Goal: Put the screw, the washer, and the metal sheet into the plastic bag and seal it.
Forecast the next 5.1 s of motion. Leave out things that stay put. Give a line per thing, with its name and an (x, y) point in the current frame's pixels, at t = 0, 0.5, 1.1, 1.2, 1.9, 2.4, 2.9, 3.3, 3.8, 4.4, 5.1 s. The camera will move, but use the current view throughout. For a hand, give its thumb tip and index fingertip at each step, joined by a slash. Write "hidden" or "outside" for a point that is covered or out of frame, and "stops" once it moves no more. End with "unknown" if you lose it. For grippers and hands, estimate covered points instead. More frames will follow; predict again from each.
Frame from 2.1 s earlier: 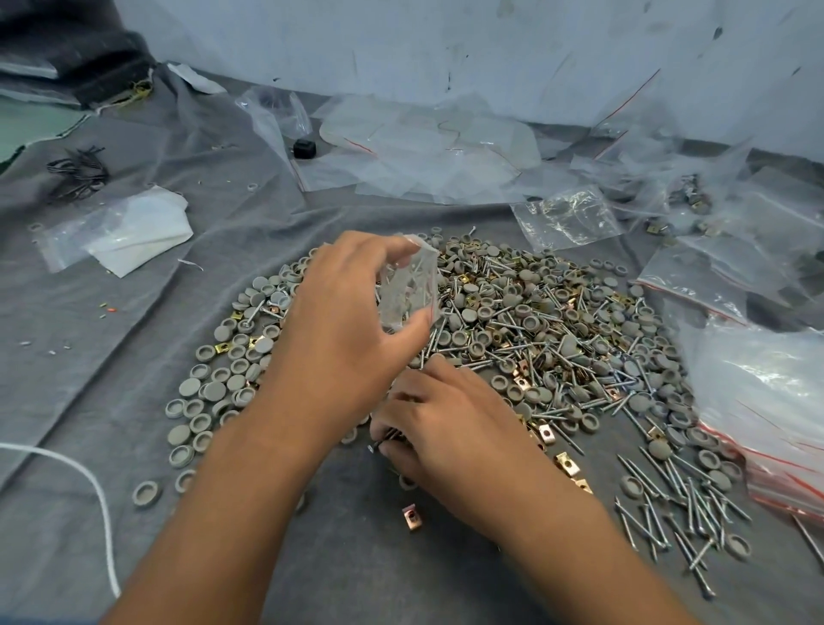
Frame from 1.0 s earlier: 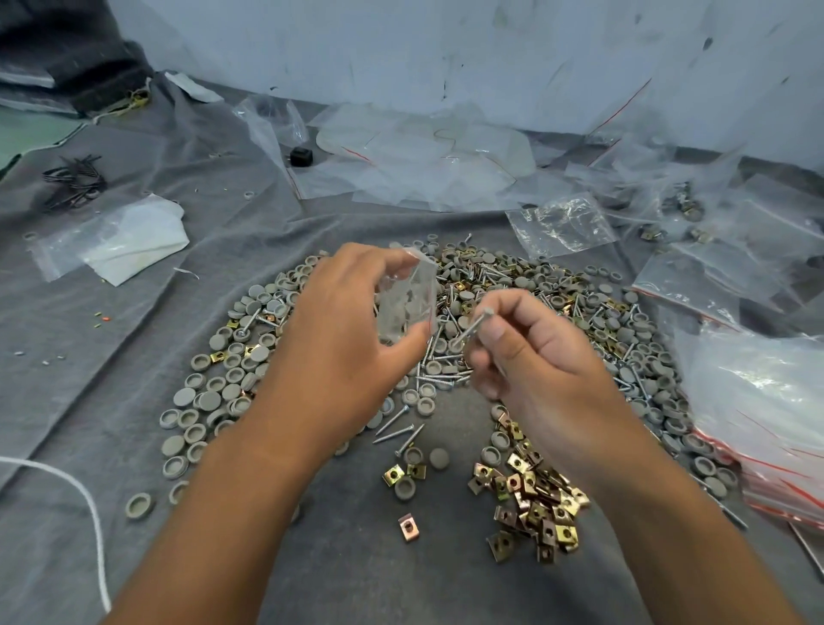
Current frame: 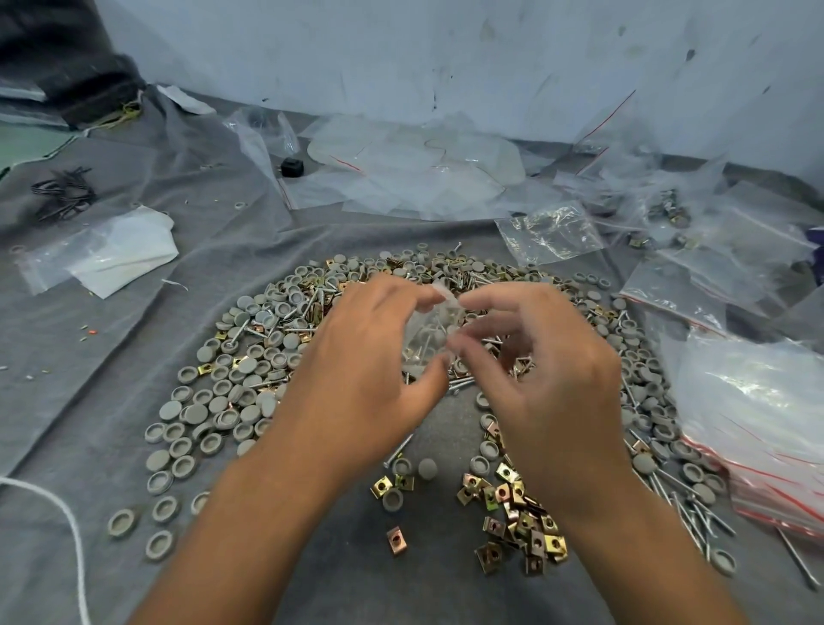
clear zip bag with red seal: (430, 332) (475, 329) (471, 327) (468, 336) (480, 360) (497, 348) (496, 357) (519, 354) (512, 353) (493, 367) (493, 375)
left hand: (457, 354)/(446, 297) (468, 319)/(457, 296) (471, 307)/(432, 261) (467, 308)/(431, 262) (491, 325)/(462, 269) (482, 316)/(435, 264) (476, 317)/(429, 262) (468, 315)/(431, 260) (473, 322)/(428, 274) (475, 326)/(430, 287) (480, 338)/(427, 311)
right hand: (457, 334)/(460, 297) (535, 286)/(532, 274) (527, 308)/(562, 257) (523, 309)/(559, 256) (506, 324)/(529, 285) (530, 315)/(553, 277) (503, 326)/(547, 261) (531, 317)/(572, 267) (519, 325)/(564, 259) (494, 336)/(536, 270) (482, 342)/(522, 275)

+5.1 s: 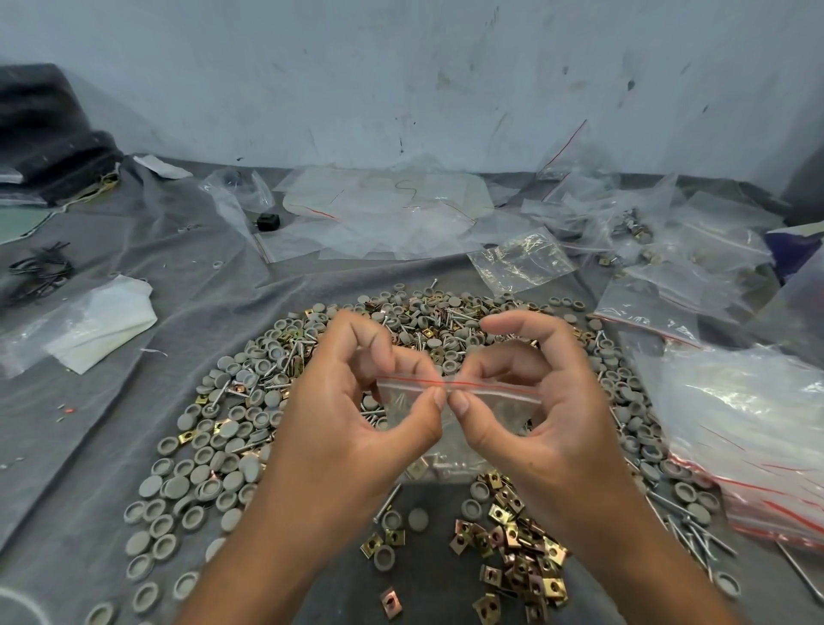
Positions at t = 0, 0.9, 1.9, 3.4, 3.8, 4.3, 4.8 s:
clear zip bag with red seal: (453, 432) (524, 363) (734, 225) stops
clear zip bag with red seal: hidden hidden hidden (780, 440) (514, 391) (435, 382) (429, 361)
left hand: (445, 389)/(389, 370) (401, 363)/(382, 311) (399, 351)/(394, 323) (434, 381)/(431, 336) (531, 418)/(499, 379) (411, 379)/(405, 381) (474, 437)/(441, 392)
right hand: (447, 392)/(480, 322) (559, 293)/(565, 262) (516, 456)/(510, 416) (792, 455)/(773, 443) (499, 375)/(528, 332) (434, 395)/(472, 367) (454, 374)/(466, 373)

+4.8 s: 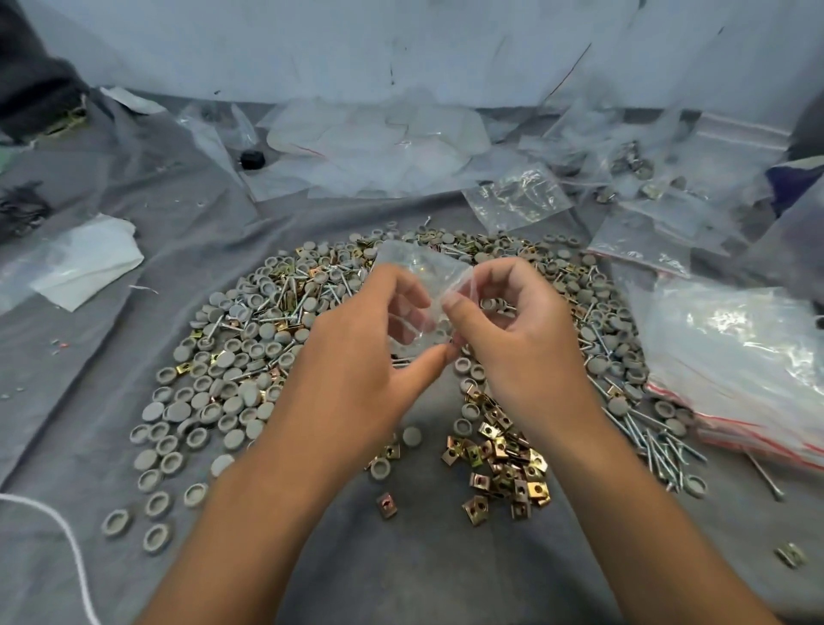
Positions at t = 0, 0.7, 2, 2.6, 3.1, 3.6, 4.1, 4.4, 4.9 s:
clear zip bag with red seal: (422, 290) (427, 285) (427, 301) (432, 314) (409, 280) (412, 312) (421, 315) stops
gray round washer: hidden hidden (474, 370) (443, 317) hidden hidden hidden hidden hidden
gray round washer: hidden hidden hidden hidden hidden (473, 347) (474, 342) (459, 300) hidden
left hand: (466, 351)/(433, 307) (380, 293)/(391, 296) (433, 327)/(425, 273) (446, 345)/(439, 286) (420, 315)/(399, 255) (412, 343)/(406, 284) (423, 344)/(419, 286) stops
right hand: (446, 295)/(458, 292) (418, 310)/(433, 305) (465, 370)/(470, 360) (449, 309)/(451, 302) (482, 303)/(478, 284) (453, 352)/(461, 326) (466, 339)/(465, 323) (453, 303)/(453, 283) (419, 324)/(418, 310)

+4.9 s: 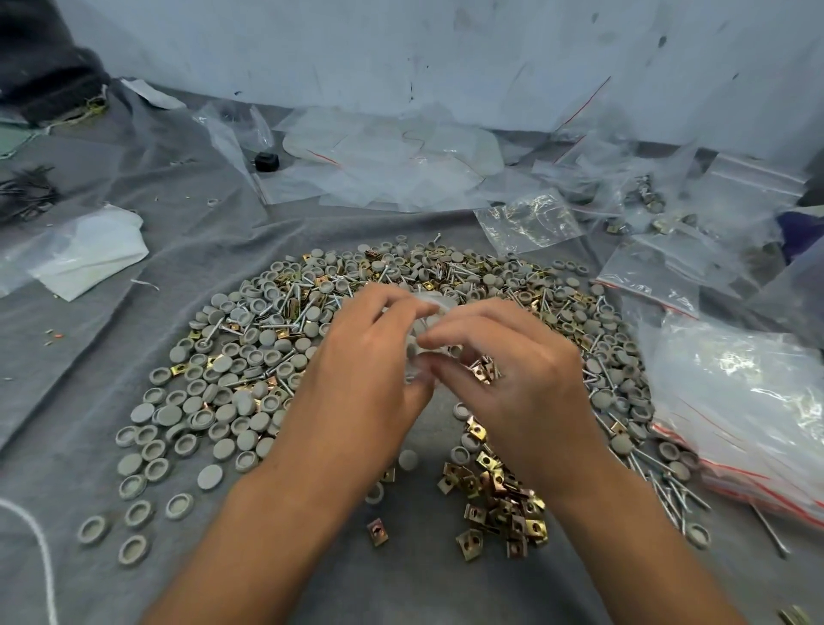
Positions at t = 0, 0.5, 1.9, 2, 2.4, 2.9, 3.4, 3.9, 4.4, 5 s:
clear zip bag with red seal: (426, 332) (417, 329) (418, 317) (426, 322) (435, 334) stops
brass sheet metal clip: hidden hidden (489, 439) (489, 435) (503, 346) (462, 324) hidden hidden hidden hidden
brass sheet metal clip: hidden hidden (460, 426) (460, 426) (460, 426) (460, 426) (459, 423) (488, 347) (468, 318) (485, 307)
left hand: (430, 369)/(433, 308) (429, 364)/(424, 292) (423, 352)/(410, 283) (432, 360)/(420, 290) (443, 371)/(435, 302) (451, 371)/(446, 301) (441, 371)/(436, 300) (443, 367)/(434, 299) stops
right hand: (426, 347)/(426, 332) (444, 410)/(452, 395) (474, 454)/(475, 419) (480, 443)/(479, 423) (503, 355)/(494, 345) (469, 329)/(482, 293) (444, 424)/(447, 404) (480, 356)/(487, 349) (459, 333)/(470, 317) (470, 320)/(482, 289)

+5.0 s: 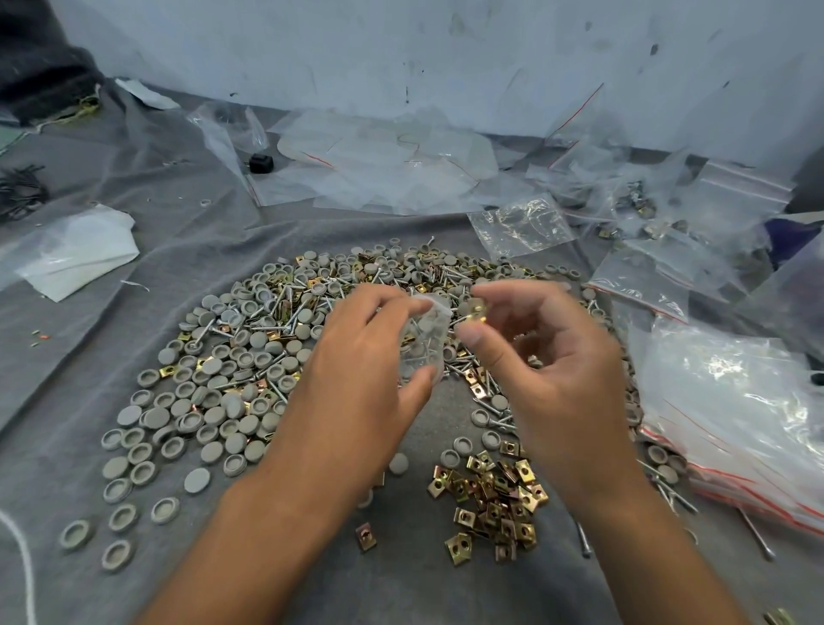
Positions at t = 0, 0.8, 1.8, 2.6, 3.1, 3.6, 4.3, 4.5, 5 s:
clear zip bag with red seal: (425, 338) (415, 337) (422, 339) (389, 322) (409, 333) (415, 336) (418, 336) (414, 336) (419, 332)
brass sheet metal clip: hidden (470, 448) (448, 328) hidden hidden hidden hidden hidden hidden
silver screw: hidden hidden hidden hidden hidden (482, 355) (435, 326) hidden hidden
left hand: (440, 370)/(428, 302) (434, 369)/(425, 297) (440, 368)/(430, 298) (405, 355)/(397, 286) (420, 371)/(419, 304) (418, 373)/(419, 308) (427, 368)/(425, 304) (429, 370)/(431, 306) (430, 354)/(424, 301)
right hand: (460, 323)/(471, 293) (452, 448)/(459, 439) (437, 334)/(446, 324) (528, 364)/(518, 354) (522, 339)/(541, 349) (472, 347)/(478, 347) (445, 332)/(446, 341) (420, 342)/(425, 324) (477, 312)/(483, 306)

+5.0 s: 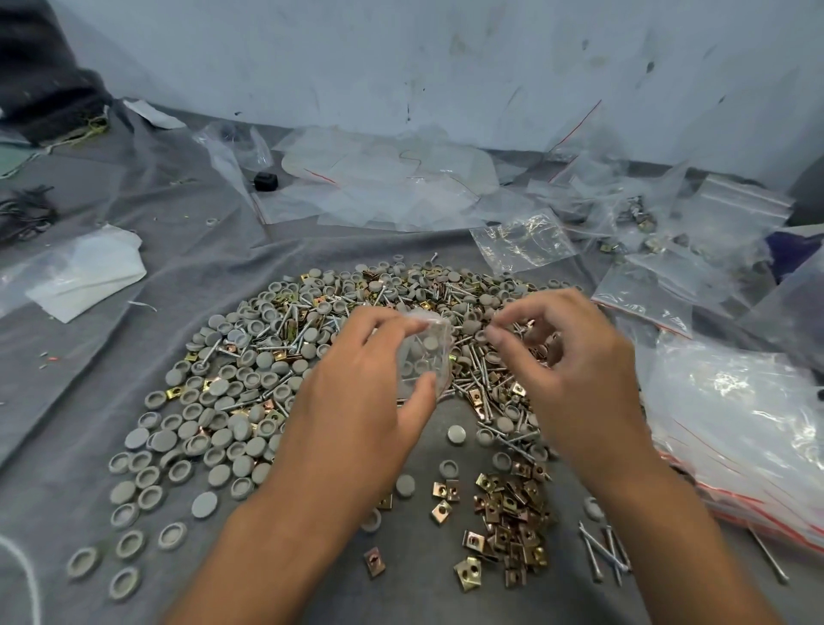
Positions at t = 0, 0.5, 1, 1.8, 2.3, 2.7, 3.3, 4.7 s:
clear zip bag with red seal: (426, 354) (434, 359) (408, 347) (419, 354) (419, 353) (421, 354) (419, 353) (438, 349)
left hand: (438, 377)/(430, 323) (453, 389)/(451, 317) (430, 382)/(425, 310) (433, 389)/(429, 318) (438, 389)/(433, 313) (439, 390)/(434, 318) (436, 390)/(433, 317) (408, 313)/(371, 282)
right hand: (484, 334)/(490, 328) (474, 396)/(479, 371) (474, 375)/(461, 363) (481, 326)/(482, 307) (466, 359)/(482, 352) (501, 345)/(504, 340) (486, 360)/(489, 357) (504, 299)/(499, 299)

